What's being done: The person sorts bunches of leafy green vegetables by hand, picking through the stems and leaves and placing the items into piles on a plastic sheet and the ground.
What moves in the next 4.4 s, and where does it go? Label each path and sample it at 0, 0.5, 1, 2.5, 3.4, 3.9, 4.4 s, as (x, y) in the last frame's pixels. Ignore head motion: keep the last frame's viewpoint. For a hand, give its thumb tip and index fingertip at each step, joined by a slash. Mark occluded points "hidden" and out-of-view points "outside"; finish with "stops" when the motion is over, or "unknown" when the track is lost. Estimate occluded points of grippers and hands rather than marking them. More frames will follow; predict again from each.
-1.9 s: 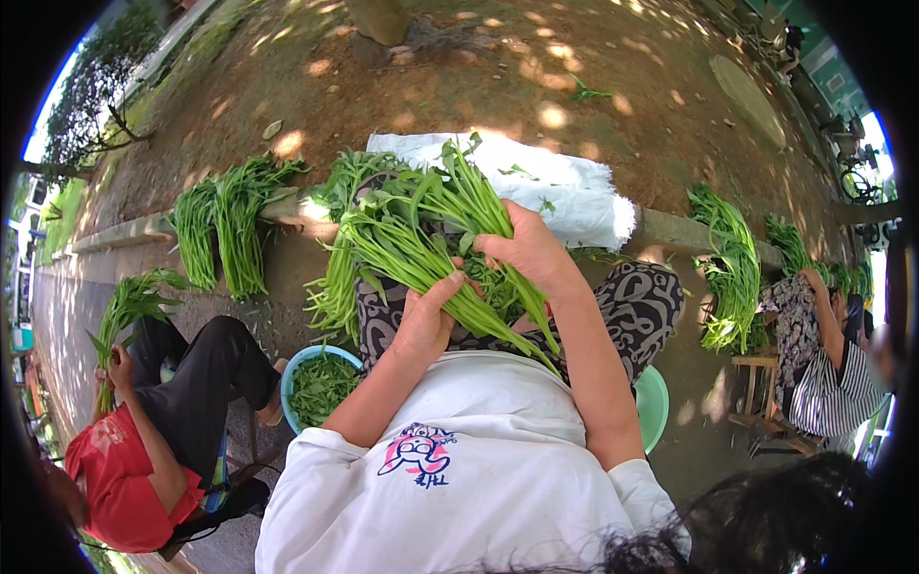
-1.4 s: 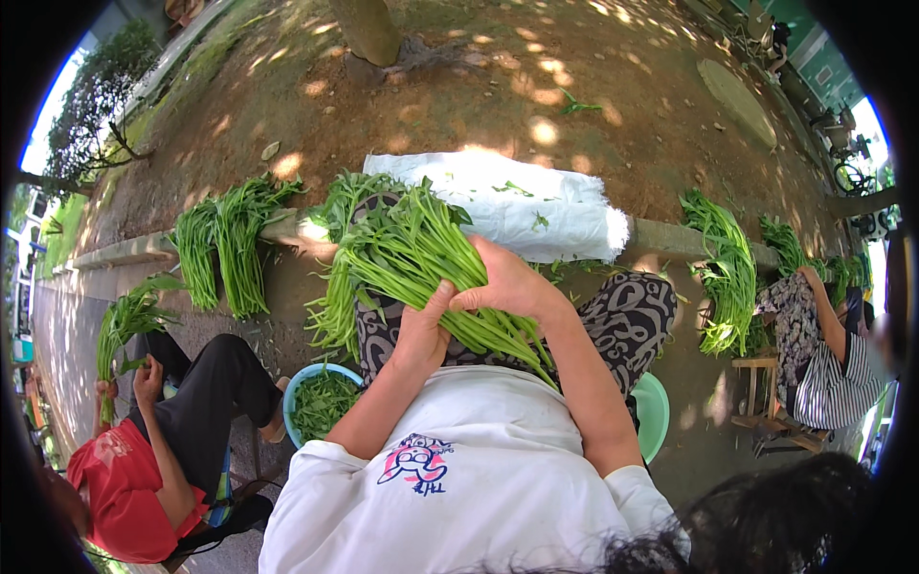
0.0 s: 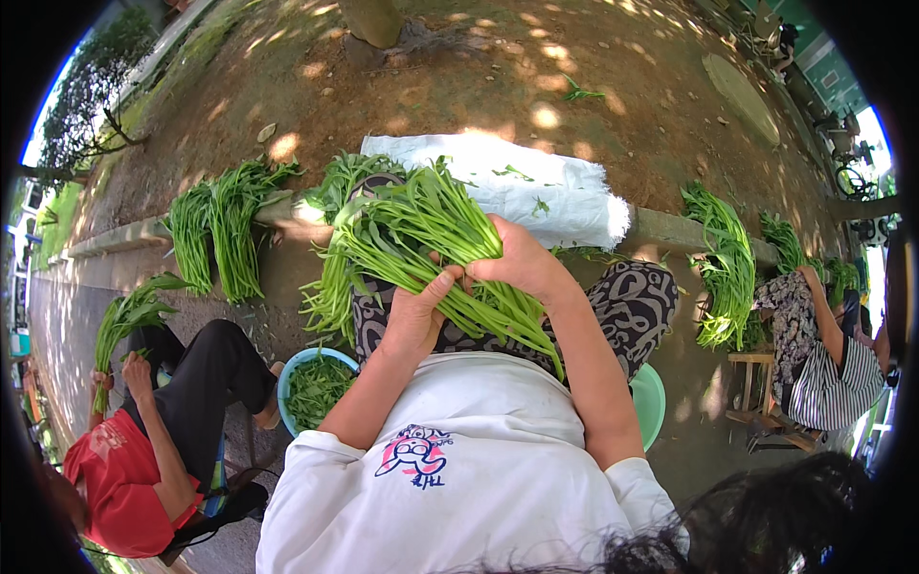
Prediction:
large bunch of water spinach: (431, 244) (434, 238) (432, 252) (430, 263) (438, 210) (611, 119) (662, 152)
left hand: (449, 273)/(450, 260) (451, 273)/(446, 260) (448, 279)/(450, 260) (439, 289)/(446, 257) (388, 190)/(404, 174) (474, 102)/(485, 109) (402, 184)/(397, 164)
right hand: (470, 271)/(461, 241) (476, 263)/(472, 231) (463, 282)/(457, 238) (459, 300)/(443, 266) (459, 258)/(452, 196) (645, 176)/(646, 142) (666, 193)/(681, 180)

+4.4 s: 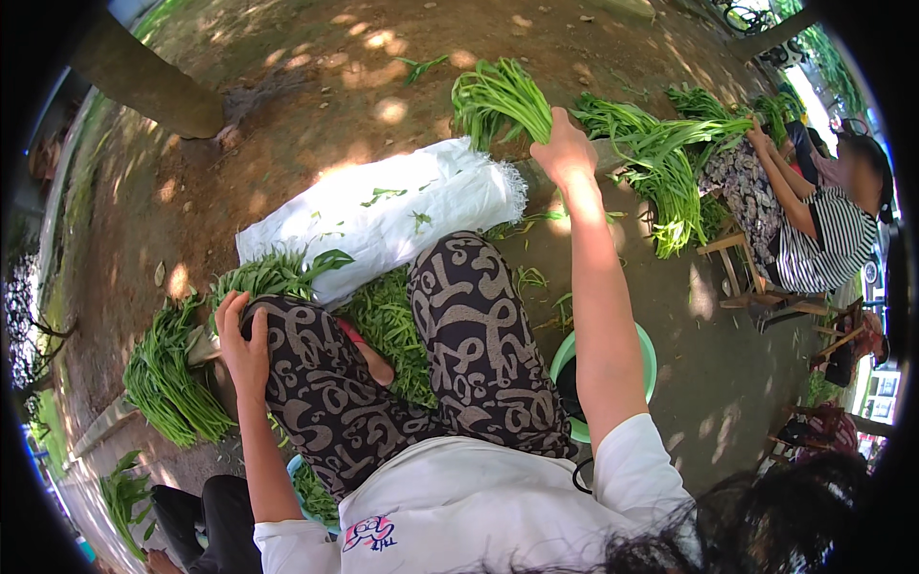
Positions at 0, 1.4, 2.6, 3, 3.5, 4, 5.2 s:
large bunch of water spinach: (514, 103) (493, 198) stops
small bunch of water spinach: hidden hidden hidden hidden (243, 328) (235, 337) (151, 198)
left hand: (257, 310)/(243, 293) (258, 322)/(255, 310) (267, 386)/(248, 382) (274, 352)/(244, 351) (261, 351)/(244, 349) (249, 354)/(240, 348) (95, 194)/(110, 178)
right hand: (540, 147)/(553, 122) (491, 262)/(512, 227) (288, 337)/(284, 320) (295, 330)/(291, 315) (297, 330)/(294, 314) unknown

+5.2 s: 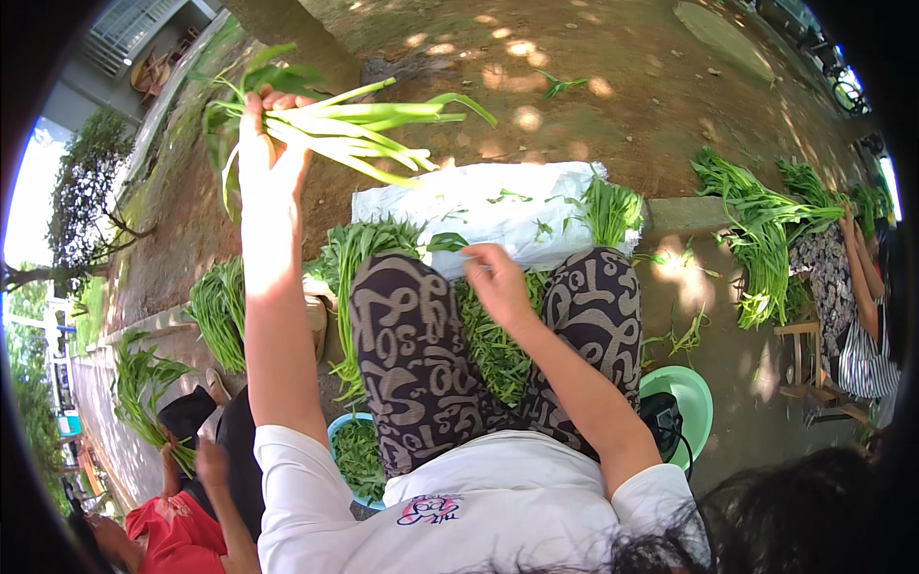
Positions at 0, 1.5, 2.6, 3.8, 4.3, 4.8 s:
small bunch of water spinach: (309, 126) (467, 278) (473, 277) (479, 278) (473, 287) (491, 286)
left hand: (248, 102)/(267, 93) (481, 293)/(476, 277) (493, 294)/(484, 276) (491, 290)/(484, 277) (481, 283)/(476, 277) (496, 292)/(499, 282)
right hand: (468, 268)/(466, 256) (495, 304)/(497, 303) (503, 297)/(500, 289) (494, 300)/(498, 290) (544, 256)/(546, 253) (505, 290)/(508, 283)

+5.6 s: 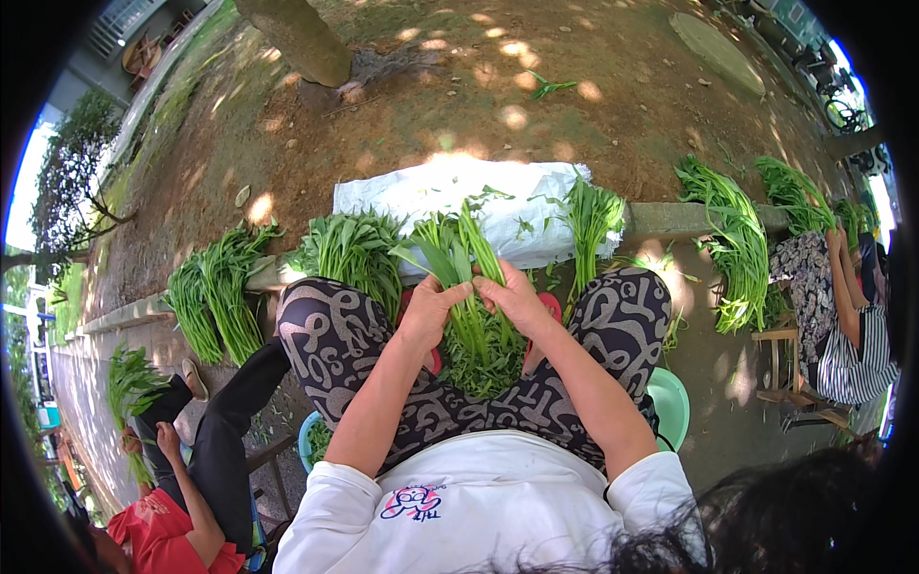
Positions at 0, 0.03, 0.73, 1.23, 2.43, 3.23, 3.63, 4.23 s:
small bunch of water spinach: (459, 276) (459, 276) (473, 262) (458, 268) (472, 261) (514, 253) (466, 266) (512, 247)
left hand: (466, 283)/(467, 275) (467, 283)/(469, 276) (448, 275)/(445, 259) (463, 289)/(462, 269) (461, 283)/(458, 269) (454, 279)/(447, 268) (471, 284)/(474, 278) (447, 281)/(450, 272)
right hand: (478, 279)/(477, 271) (475, 281)/(474, 273) (505, 259)/(502, 252) (474, 295)/(471, 284) (487, 288)/(481, 272) (511, 259)/(510, 247) (472, 301)/(464, 275) (504, 262)/(505, 252)

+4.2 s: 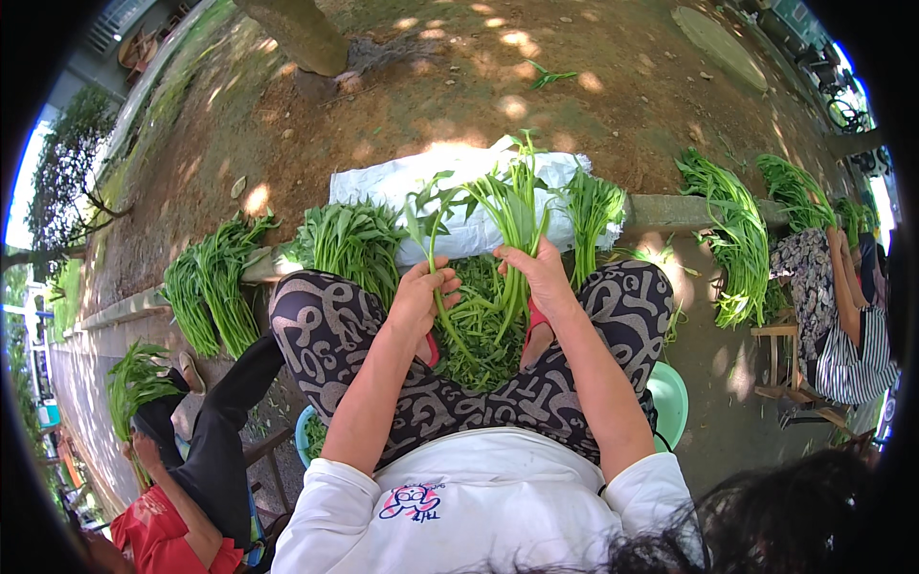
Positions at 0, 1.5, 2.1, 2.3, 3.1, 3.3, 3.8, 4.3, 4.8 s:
small bunch of water spinach: (510, 237) (423, 244) (588, 164) (582, 222) (576, 229) (573, 224) (547, 209) stops
left hand: (444, 271)/(446, 262) (445, 255)/(446, 248) (470, 268)/(469, 256) (470, 273)/(471, 262) (478, 275)/(482, 264) (486, 273)/(489, 264) (507, 304)/(518, 295) (310, 315)/(293, 305) (337, 304)/(310, 281)
right hand: (502, 253)/(503, 242) (461, 299)/(460, 270) (604, 194)/(605, 189) (588, 245)/(590, 243) (556, 277)/(573, 265) (549, 258)/(562, 249) (386, 216)/(384, 206) (399, 240)/(398, 236) (411, 236)/(409, 229)

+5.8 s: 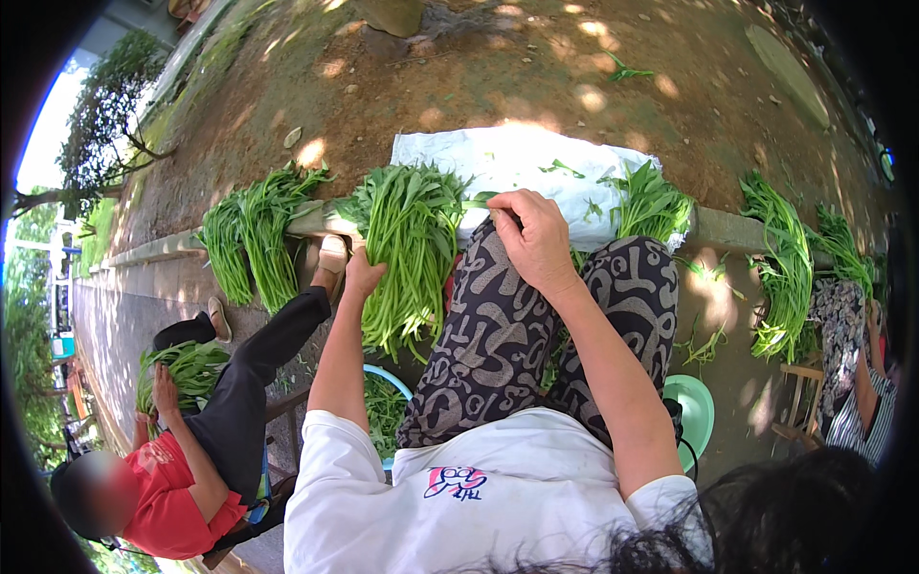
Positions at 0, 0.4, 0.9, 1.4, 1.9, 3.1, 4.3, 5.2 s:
handful of water spinach: hidden hidden hidden hidden (378, 235) (379, 223) (354, 206) (394, 220)
left hand: (383, 264)/(370, 254) (372, 257)/(365, 248) (375, 253)/(369, 247) (369, 253)/(360, 247) (392, 251)/(380, 237) (392, 255)/(367, 249) (353, 233)/(341, 226) (399, 249)/(379, 244)

